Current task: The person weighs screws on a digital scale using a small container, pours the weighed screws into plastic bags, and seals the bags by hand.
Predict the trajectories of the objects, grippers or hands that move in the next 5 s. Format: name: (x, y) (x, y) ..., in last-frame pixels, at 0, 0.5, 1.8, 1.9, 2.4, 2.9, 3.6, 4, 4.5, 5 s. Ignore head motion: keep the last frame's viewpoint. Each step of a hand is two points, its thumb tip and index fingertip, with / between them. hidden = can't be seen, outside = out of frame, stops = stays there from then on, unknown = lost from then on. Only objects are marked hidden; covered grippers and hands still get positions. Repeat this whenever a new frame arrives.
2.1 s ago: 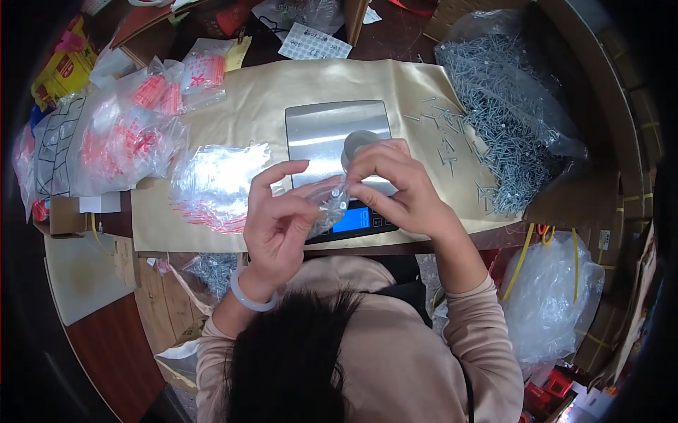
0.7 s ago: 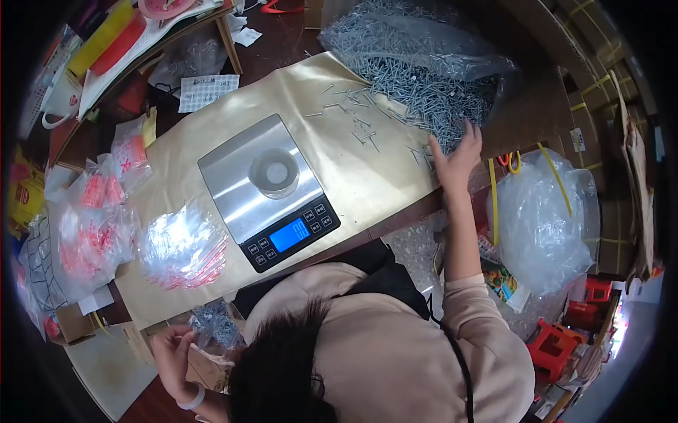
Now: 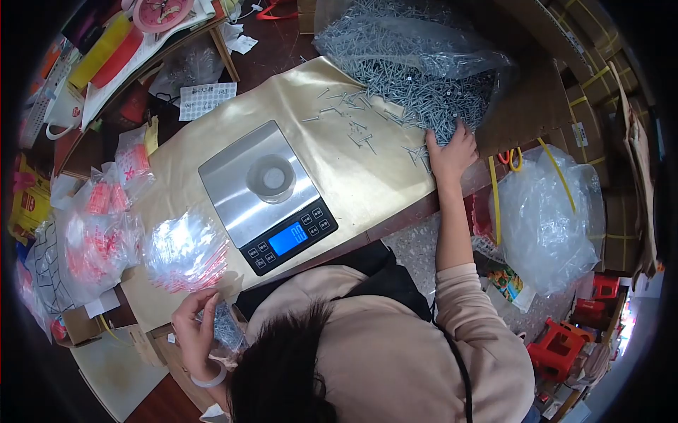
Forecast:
small clear zip bag: hidden hidden hidden hidden hidden (206, 256) (220, 280) (274, 287) (321, 295) (299, 279)
handful of silver screws: hidden (423, 138) (269, 178) stops
left hand: (212, 299)/(211, 292) (220, 292)/(220, 286) (215, 272)/(214, 260) (216, 264)/(214, 250) (215, 256)/(213, 248) (204, 265)/(203, 267) (220, 273)/(215, 274) (265, 285)/(261, 278) (309, 310)/(301, 308) (294, 304)/(288, 302)
right hand: (432, 132)/(458, 120) (414, 134)/(417, 122) (409, 145)/(413, 119) (429, 162)/(443, 129) (389, 137)/(389, 123) (348, 125)/(345, 102) (294, 161)/(290, 149) (307, 208)/(303, 196) (319, 278)/(334, 276) (287, 168)/(285, 165)

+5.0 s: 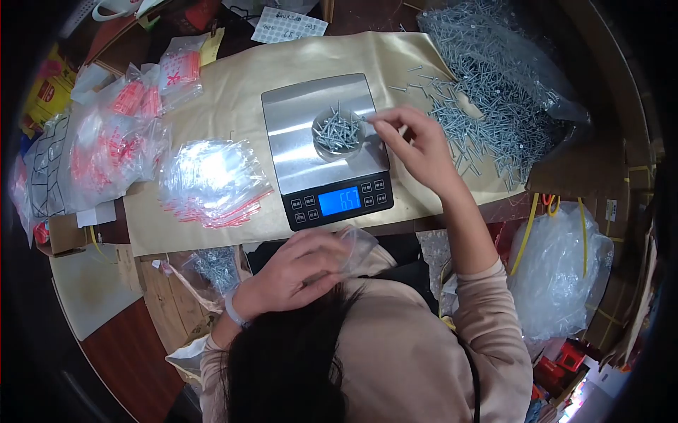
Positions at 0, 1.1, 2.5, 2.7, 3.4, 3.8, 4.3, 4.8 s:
small translucent plastic cup: (339, 134) (339, 134) (331, 146) (334, 146) (343, 138) stops
small clear zip bag: (353, 251) (257, 218) (326, 172) (330, 172) (306, 179) (308, 203) (316, 216) (239, 257)
handful of silver screws: (338, 131) (338, 131) hidden hidden (316, 181) (313, 205) (324, 215) (237, 257)
left hand: (338, 277)/(333, 273) (259, 229)/(252, 227) (324, 171)/(332, 159) (321, 170)/(330, 160) (286, 188)/(279, 184) (315, 210)/(315, 198) (310, 228)/(288, 228) (222, 266)/(215, 266)
right hand: (379, 129)/(375, 125) (425, 106)/(435, 86) (341, 150)/(315, 126) (349, 152)/(318, 126) (342, 180)/(338, 140) (339, 202)/(342, 195) (341, 228)/(370, 217) (419, 148)/(435, 124)

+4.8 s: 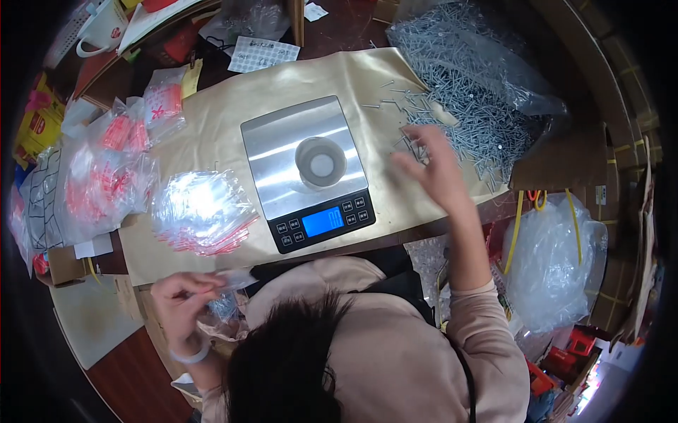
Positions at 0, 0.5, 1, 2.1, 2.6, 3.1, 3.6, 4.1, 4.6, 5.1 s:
small clear zip bag: hidden hidden hidden hidden (221, 225) (296, 271) (334, 271) (277, 255) (257, 239) (277, 209)
handful of silver screws: hidden (422, 125) (404, 107) (320, 159) stops
left hand: (216, 291)/(210, 291) (223, 267)/(220, 257) (227, 262)/(225, 253) (240, 224)/(241, 215) (195, 232)/(198, 219) (292, 265)/(287, 256) (314, 283)/(298, 286) (268, 269)/(262, 271) (266, 255)/(262, 254) (277, 235)/(276, 230)
right hand: (393, 164)/(407, 138) (416, 131)/(420, 114) (400, 123)/(396, 105) (425, 121)/(414, 117) (429, 114)/(420, 108) (337, 168)/(334, 146) (359, 242)/(360, 244) (399, 157)/(401, 154) (360, 115)/(367, 103) (321, 191)/(330, 129)

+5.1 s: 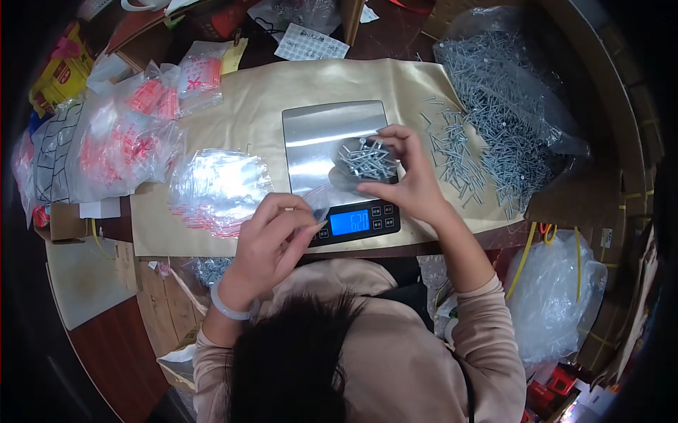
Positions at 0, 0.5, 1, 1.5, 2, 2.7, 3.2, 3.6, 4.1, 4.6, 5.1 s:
small translucent plastic cup: (366, 165) (368, 178) (365, 145) (355, 156) stops
small clear zip bag: (317, 203) (352, 192) (317, 178) (323, 216) (339, 227) hidden hidden hidden hidden hidden hidden
handful of silver screws: (368, 161) (356, 185) (318, 178) (321, 218) (338, 228) hidden hidden hidden hidden hidden hidden
handful of silver screws: hidden hidden hidden hidden hidden hidden (447, 138) (473, 123) (416, 117) (354, 157) (356, 154)
left hand: (311, 229)/(312, 224) (343, 202)/(353, 192) (309, 186)/(306, 181) (332, 226)/(333, 202) (314, 231)/(312, 225) (207, 258)/(206, 256) (242, 246)/(242, 242) (246, 243)/(247, 238) (261, 243)/(264, 238) (268, 229)/(270, 218) (260, 213)/(263, 203)
right hand: (360, 192)/(377, 134) (386, 194)/(339, 158) (374, 168)/(378, 116) (356, 218)/(362, 213) (356, 239)/(373, 227) (439, 179)/(468, 140) (437, 141)/(451, 126) (474, 102)/(470, 104) (423, 88)/(409, 98) (360, 136)/(354, 138) (460, 144)/(446, 143)

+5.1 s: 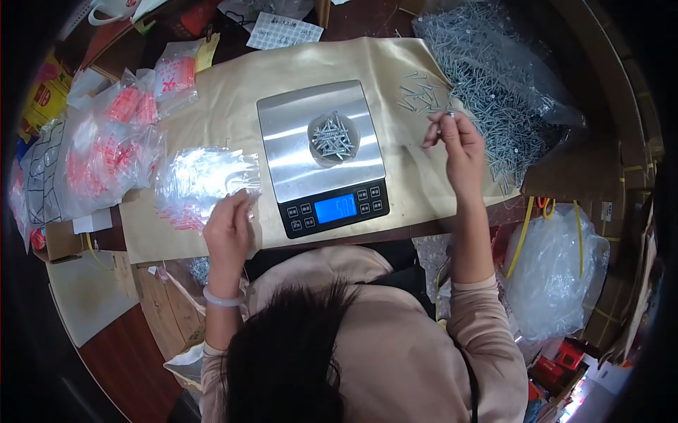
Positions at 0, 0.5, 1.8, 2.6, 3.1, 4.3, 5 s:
small translucent plastic cup: (334, 140) (334, 140) (334, 140) (336, 147) (342, 192) (347, 151) (347, 151)
small clear zip bag: hidden (234, 205) (356, 247) (297, 206) (324, 209) (318, 223) (347, 244)
handful of silver screws: (333, 137) (333, 137) (333, 137) (338, 141) hidden hidden (342, 245)
left hand: (244, 208)/(245, 197) (213, 218)/(218, 200) (333, 252)/(318, 255) (307, 231)/(302, 228) (329, 214)/(338, 205) (327, 220)/(323, 212) (301, 253)/(299, 254)
right hand: (445, 118)/(429, 118) (379, 129)/(371, 124) (352, 209)/(349, 214) (336, 172)/(344, 121) (356, 203)/(322, 177) (339, 224)/(345, 214) (414, 257)/(414, 245)

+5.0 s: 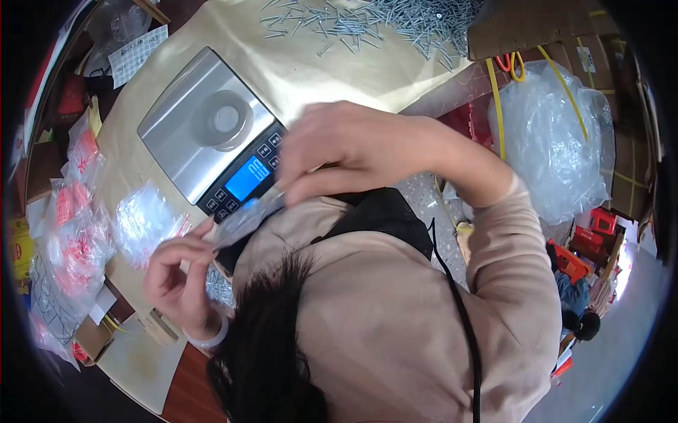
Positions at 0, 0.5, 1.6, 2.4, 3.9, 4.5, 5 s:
handful of silver screws: hidden hidden hidden hidden (279, 17) (225, 120) (231, 110)
left hand: (201, 253)/(198, 256) (181, 319)/(177, 319) (192, 262)/(189, 255) (203, 238)/(204, 233) (213, 236)/(211, 228) (213, 238)/(210, 229) (177, 245)/(171, 235)
right hand: (302, 206)/(304, 189) (443, 268)/(457, 268) (547, 384)/(529, 387) (388, 17)/outside (227, 26)/(229, 23) (178, 116)/(177, 111) (290, 17)/(284, 6)

